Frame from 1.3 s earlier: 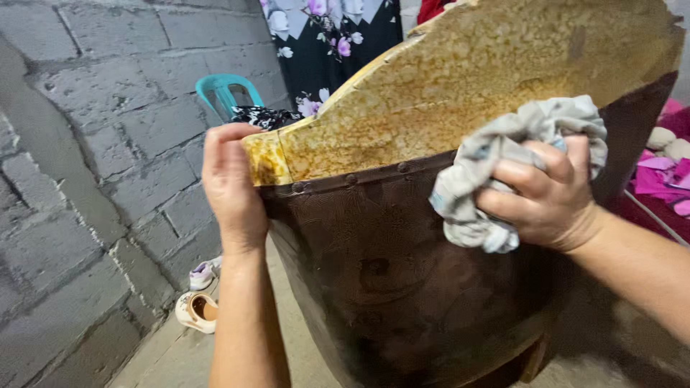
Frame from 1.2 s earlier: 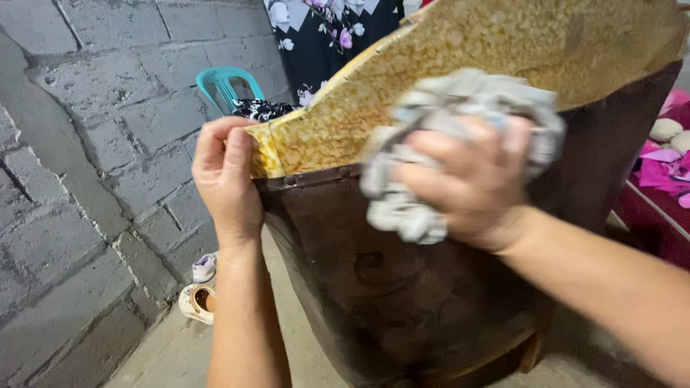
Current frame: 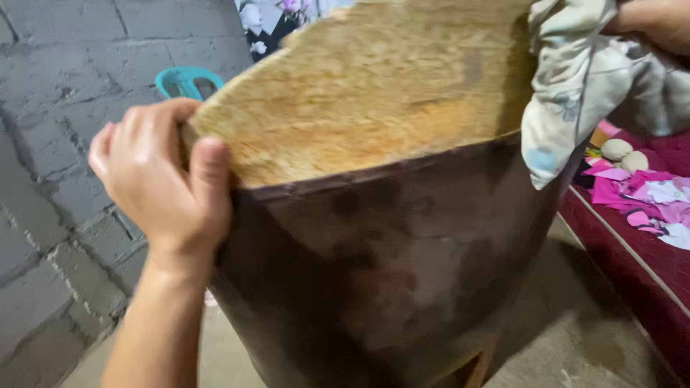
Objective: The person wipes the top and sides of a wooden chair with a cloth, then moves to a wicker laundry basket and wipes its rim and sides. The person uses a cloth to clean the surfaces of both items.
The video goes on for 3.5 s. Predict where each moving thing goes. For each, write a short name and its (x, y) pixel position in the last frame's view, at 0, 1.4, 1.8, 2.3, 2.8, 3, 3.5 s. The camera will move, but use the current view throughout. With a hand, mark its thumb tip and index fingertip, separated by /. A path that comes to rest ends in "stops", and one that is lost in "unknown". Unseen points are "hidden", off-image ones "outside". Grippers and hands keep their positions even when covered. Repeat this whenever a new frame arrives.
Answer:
light grey cleaning cloth: (582, 81) (307, 61) (513, 123) (369, 168) (357, 134) (352, 139) (385, 153)
brown armchair with gold trim: (383, 205) (333, 222) (356, 227) (384, 230) (376, 242) (374, 235) (372, 227)
left hand: (207, 147)/(196, 131) (133, 81)/(196, 84) (165, 75)/(217, 77) (158, 78)/(217, 83) (170, 88)/(209, 89) (176, 95)/(212, 89) (210, 92)/(217, 86)
right hand: (567, 52)/(566, 11) (259, 59)/(268, 51) (478, 143)/(494, 121) (342, 226)/(340, 215) (298, 170)/(291, 162) (313, 185)/(311, 177) (356, 173)/(343, 168)

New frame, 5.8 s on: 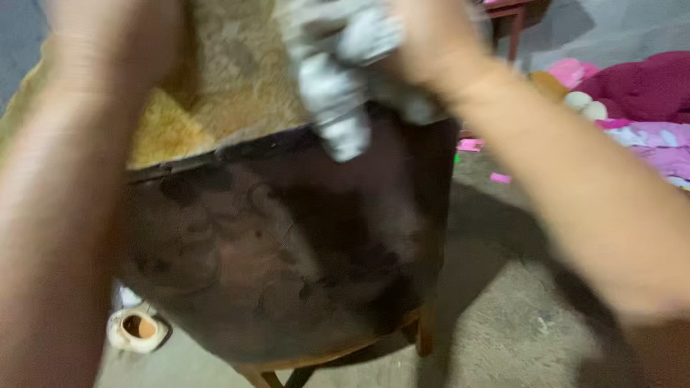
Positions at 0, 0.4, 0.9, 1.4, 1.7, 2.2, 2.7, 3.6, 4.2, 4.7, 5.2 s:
light grey cleaning cloth: (350, 65) (426, 162) (220, 79) (278, 211) (323, 251) (304, 244) (52, 114) (212, 278) outside outside (267, 67)
brown armchair with gold trim: (280, 194) (278, 193) (262, 191) (263, 173) (259, 178) (267, 180) (234, 203) (249, 202) (241, 184) (243, 73) (230, 134)
left hand: outside outside/(25, 67) outside outside outside outside outside outside outside (86, 167)/(94, 166) (135, 193)/(141, 192)
right hand: (363, 33)/(361, 15) (434, 176)/(437, 163) (222, 110)/(230, 93) (272, 209)/(270, 206) (302, 261)/(303, 247) (292, 276)/(277, 265) (64, 141)/(69, 120) (190, 360)/(184, 349) (153, 26)/outside (234, 24)/(177, 21) (260, 78)/(216, 78)

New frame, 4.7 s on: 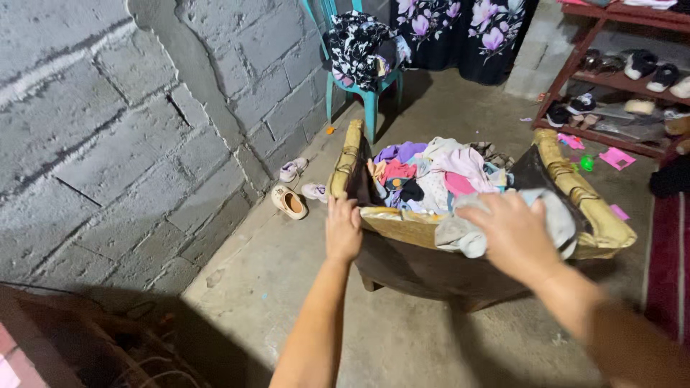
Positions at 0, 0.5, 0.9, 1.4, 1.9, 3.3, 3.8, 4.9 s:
light grey cleaning cloth: (496, 223) (494, 256) (482, 248) (497, 241) (526, 238) (502, 230) (548, 234) (504, 234)
brown armchair with gold trim: (469, 221) (444, 238) (445, 232) (450, 228) (461, 215) (469, 191) (476, 206) (476, 211)
left hand: (356, 211)/(353, 203) (369, 224)/(363, 214) (362, 222)/(360, 217) (353, 214)/(353, 213) (350, 211)/(349, 211) (413, 184)/(410, 199) stops
right hand: (488, 234)/(459, 215) (487, 257)/(464, 242) (472, 245)/(456, 234) (469, 242)/(452, 226) (502, 242)/(492, 220) (471, 233)/(465, 212) (531, 239)/(512, 219) (488, 243)/(479, 219)

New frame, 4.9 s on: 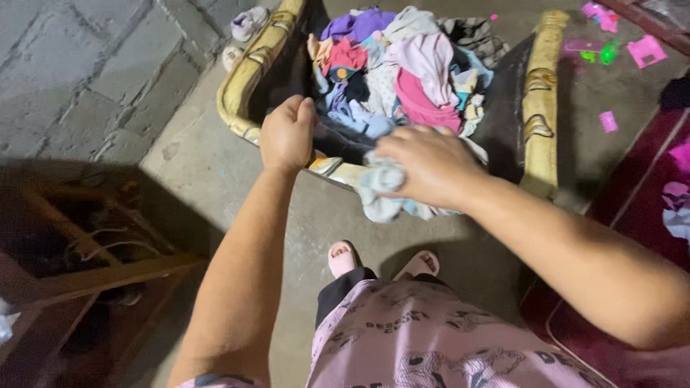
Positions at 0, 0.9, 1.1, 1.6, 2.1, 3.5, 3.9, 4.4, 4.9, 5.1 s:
light grey cleaning cloth: (404, 183) (574, 200) (495, 170) (517, 180) (604, 181) (556, 186) (554, 178) (583, 184) (527, 186) (584, 193)
brown armchair with gold trim: (394, 140) (395, 129) (394, 118) (405, 116) (413, 117) (413, 116) (415, 116) (414, 117) (423, 110) (413, 110)
left hand: (309, 99)/(311, 118) (341, 98)/(328, 111) (419, 142)/(395, 156) (414, 136)/(398, 148) (413, 128)/(394, 142) (410, 131)/(391, 142) (412, 131)/(392, 142) (412, 133)/(393, 142) (417, 126)/(395, 139) (413, 131)/(392, 141)
right hand: (381, 194)/(381, 159) (554, 177)/(565, 155) (478, 185)/(488, 160) (474, 196)/(479, 175) (561, 183)/(569, 170) (522, 220)/(502, 200) (510, 222)/(489, 193) (552, 212)/(533, 195) (490, 200)/(485, 185) (543, 204)/(531, 189)

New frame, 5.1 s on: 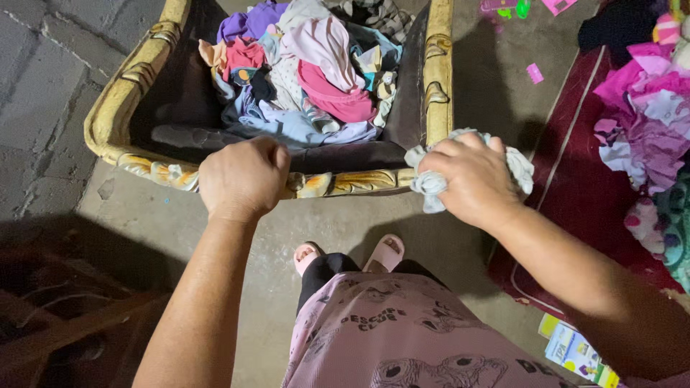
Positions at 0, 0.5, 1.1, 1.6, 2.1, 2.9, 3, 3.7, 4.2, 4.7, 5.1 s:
light grey cleaning cloth: (461, 170) (416, 179) (407, 182) (535, 169) (456, 154) (369, 183) (407, 167) (300, 201) (266, 190) (184, 179) (149, 202)
brown armchair with gold trim: (280, 129) (281, 129) (283, 129) (290, 123) (289, 118) (296, 127) (296, 125) (252, 150) (239, 151) (228, 147) (186, 157)
left hand: (284, 150)/(273, 163) (285, 149)/(275, 160) (282, 149)/(271, 160) (282, 150)/(269, 163) (282, 148)/(270, 161) (283, 153)/(275, 166) (285, 152)/(278, 165) (151, 153)/(153, 141) (146, 157)/(102, 143) (145, 153)/(112, 146) (116, 159)/(111, 142)
right hand: (431, 188)/(416, 177) (397, 203)/(380, 187) (394, 210)/(366, 190) (509, 168)/(504, 145) (434, 174)/(418, 156) (328, 205)/(326, 194) (368, 193)/(367, 175) (276, 224)/(255, 200) (267, 201)/(237, 178) (170, 185)/(149, 178) (155, 226)/(128, 213)

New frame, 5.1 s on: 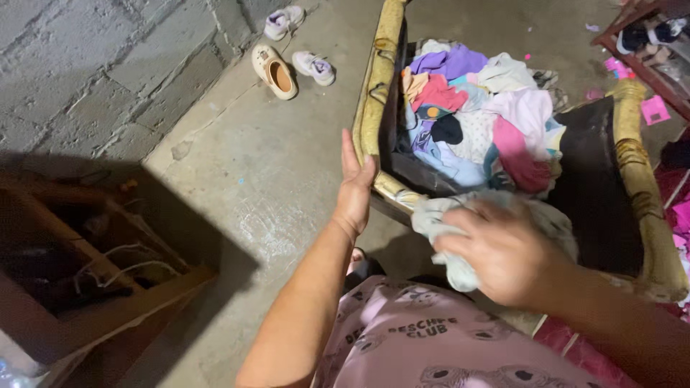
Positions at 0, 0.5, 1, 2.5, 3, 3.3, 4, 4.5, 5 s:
light grey cleaning cloth: (474, 232) (445, 213) (372, 151) (440, 198) (446, 202) (442, 208) (470, 215) (478, 219) (438, 199)
brown armchair with gold trim: (501, 194) (491, 190) (500, 187) (491, 170) (495, 181) (497, 183) (498, 184) (498, 185) (495, 175)
left hand: (366, 154)/(343, 129) (336, 155)/(346, 134) (352, 153)/(341, 134) (359, 133)/(344, 127) (361, 137)/(347, 130) (363, 135)/(348, 128) (363, 134)/(350, 128) (363, 134)/(348, 128) (325, 127)/(358, 115)
right hand: (462, 254)/(444, 234) (441, 226)/(423, 205) (377, 175)/(362, 148) (442, 231)/(409, 206) (447, 233)/(412, 211) (439, 236)/(429, 209) (459, 249)/(444, 215) (475, 247)/(460, 214) (417, 218)/(399, 209)

